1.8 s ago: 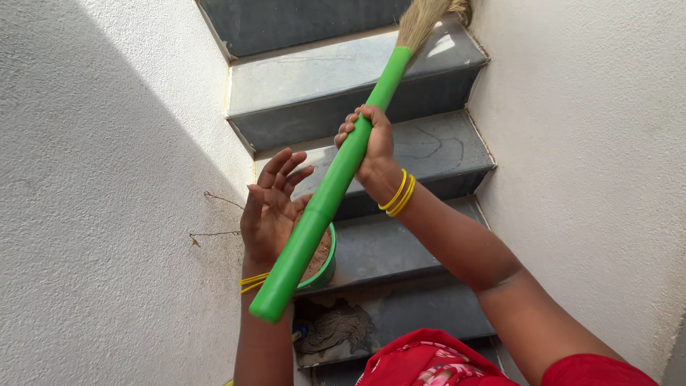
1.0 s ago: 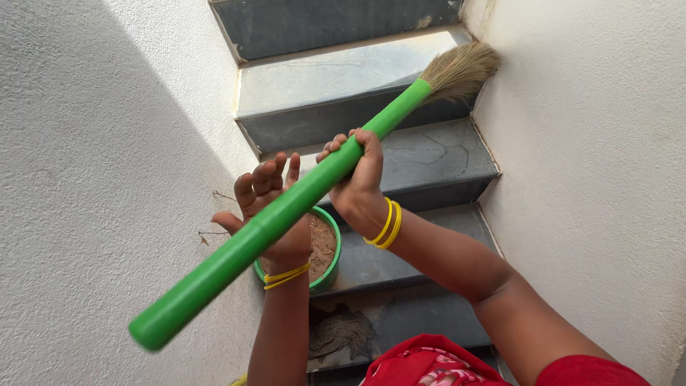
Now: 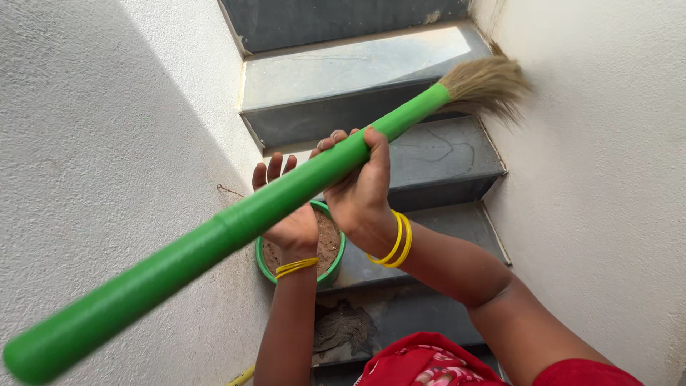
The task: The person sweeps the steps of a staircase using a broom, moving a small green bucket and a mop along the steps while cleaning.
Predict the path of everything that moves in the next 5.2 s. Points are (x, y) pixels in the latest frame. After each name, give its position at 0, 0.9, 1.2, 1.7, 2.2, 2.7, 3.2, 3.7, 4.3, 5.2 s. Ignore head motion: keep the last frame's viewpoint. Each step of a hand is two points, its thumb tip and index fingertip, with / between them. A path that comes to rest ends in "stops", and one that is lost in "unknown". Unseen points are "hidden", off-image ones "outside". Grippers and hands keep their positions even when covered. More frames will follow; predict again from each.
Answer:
grass broom with green handle: (362, 145) (393, 76) (362, 96) (341, 127) (357, 125) (353, 135) (316, 168) (292, 165) (294, 132) (433, 89)
left hand: (240, 197)/(262, 165) (244, 205)/(265, 177) (249, 206)/(269, 181) (260, 210)/(280, 187) (269, 200)/(294, 174) (273, 205)/(294, 183) (277, 210)/(288, 187) (266, 221)/(283, 197) (265, 222)/(279, 203) (280, 215)/(294, 200)
right hand: (367, 137)/(356, 144) (392, 59)/(378, 69) (360, 83)/(349, 94) (343, 122)/(335, 132) (356, 109)/(351, 121) (353, 123)/(342, 132) (316, 175)/(303, 184) (291, 171)/(287, 181) (291, 121)/(285, 134) (433, 77)/(423, 86)

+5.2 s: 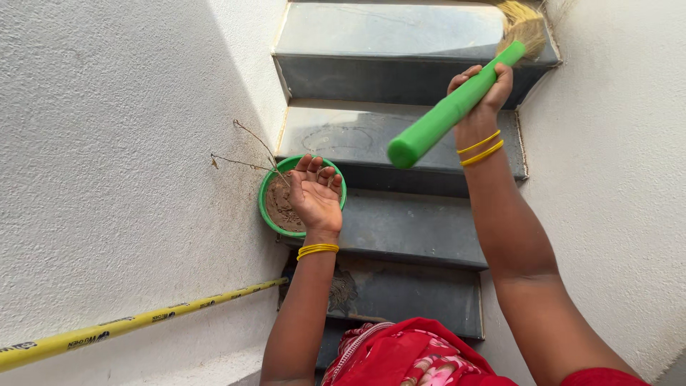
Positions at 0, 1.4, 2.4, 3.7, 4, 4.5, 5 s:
grass broom with green handle: (489, 75) (396, 120) (388, 168) (319, 124) (325, 129) stops
left hand: (291, 171)/(307, 158) (307, 168)/(324, 154) (310, 175)/(326, 161) (293, 168)/(312, 146) (275, 161)/(304, 137) (309, 144)/(313, 134) (317, 149)/(308, 129)
right hand: (493, 60)/(479, 68) (385, 124)/(380, 123) (378, 167)/(365, 172) (310, 116)/(312, 122) (314, 125)/(317, 137) (326, 118)/(322, 126) (328, 125)/(325, 133)

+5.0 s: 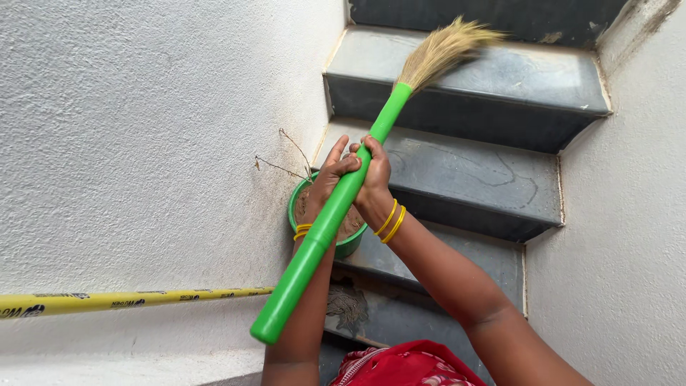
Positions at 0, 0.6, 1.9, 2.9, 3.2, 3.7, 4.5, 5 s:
grass broom with green handle: (371, 143) (372, 145) (499, 138) (349, 195) (372, 177) (354, 152) (332, 166) (501, 144)
left hand: (354, 161)/(348, 137) (362, 168)/(352, 145) (434, 135)/(444, 130) (341, 153)/(367, 147) (321, 162)/(342, 152) (306, 169)/(325, 162) (296, 190)/(299, 185) (379, 187)/(380, 165)
right hand: (369, 138)/(365, 145) (373, 143)/(369, 146) (498, 112)/(494, 125) (330, 198)/(330, 201) (359, 166)/(355, 173) (346, 142)/(346, 150) (320, 164)/(318, 169) (500, 132)/(491, 139)

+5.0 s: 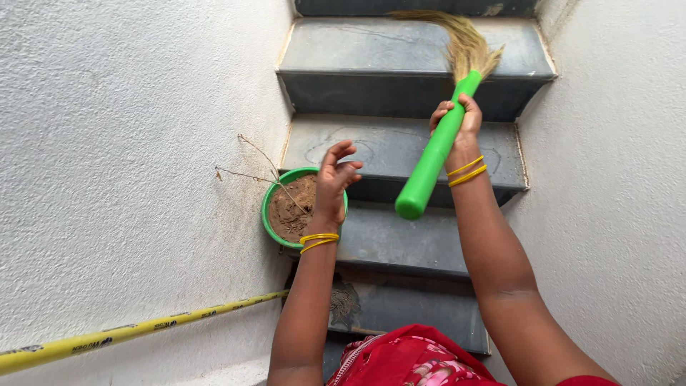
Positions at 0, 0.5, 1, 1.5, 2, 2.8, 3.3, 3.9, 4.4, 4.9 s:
grass broom with green handle: (459, 103) (434, 101) (418, 156) (370, 144) (327, 129) (322, 118) (414, 101) (385, 166) (319, 113) (302, 123)
left hand: (348, 162)/(345, 143) (448, 157)/(429, 139) (405, 229)/(383, 223) (348, 169)/(336, 160) (330, 155)/(323, 154) (321, 148)/(313, 150) (413, 124)/(406, 120) (348, 234)/(326, 221) (333, 138)/(324, 135) (323, 143)/(316, 145)
right hand: (455, 91)/(449, 101) (433, 89)/(417, 97) (416, 153)/(395, 154) (365, 131)/(351, 142) (321, 119)/(315, 133) (321, 108)/(318, 121) (408, 93)/(407, 113) (385, 166)/(368, 160) (311, 100)/(321, 117) (297, 120)/(294, 131)

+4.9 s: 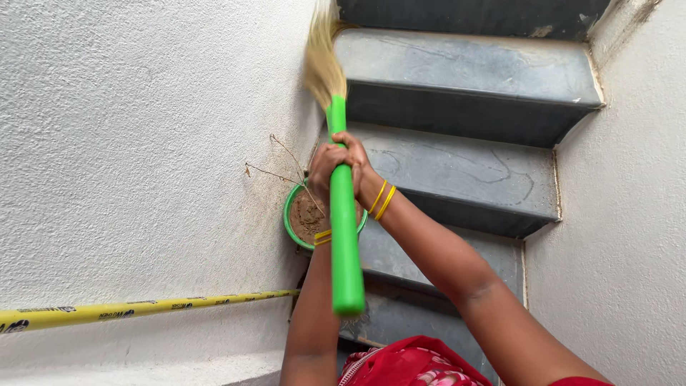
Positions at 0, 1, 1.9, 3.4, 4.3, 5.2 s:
grass broom with green handle: (339, 137) (483, 131) (264, 180) (283, 193) (296, 179) (282, 191)
left hand: (358, 161)/(350, 162) (477, 156)/(473, 148) (265, 205)/(254, 201) (258, 222)/(251, 217) (300, 194)/(296, 185) (254, 242)/(245, 234)
right hand: (333, 133)/(330, 143) (487, 126)/(473, 142) (260, 180)/(254, 193) (282, 189)/(266, 202) (299, 165)/(288, 176) (275, 196)/(263, 201)

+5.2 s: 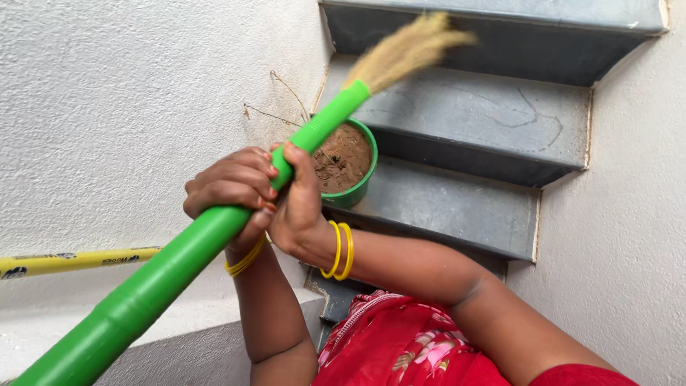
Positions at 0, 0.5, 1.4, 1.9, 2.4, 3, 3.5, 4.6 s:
grass broom with green handle: (300, 145) (403, 167) (507, 171) (531, 184) (547, 207) (542, 241) (530, 248) (544, 215)
left hand: (272, 210)/(261, 200) (400, 191)/(398, 184) (502, 198)/(501, 193) (511, 238)/(491, 235) (505, 271)/(495, 256) (498, 309)/(480, 298) (493, 295)/(466, 277) (551, 244)/(518, 228)
right hand: (292, 149)/(280, 156) (405, 149)/(399, 172) (494, 153)/(481, 165) (516, 167)/(502, 169) (525, 190)/(504, 200) (526, 221)/(492, 236) (516, 226)/(490, 227) (537, 190)/(503, 190)

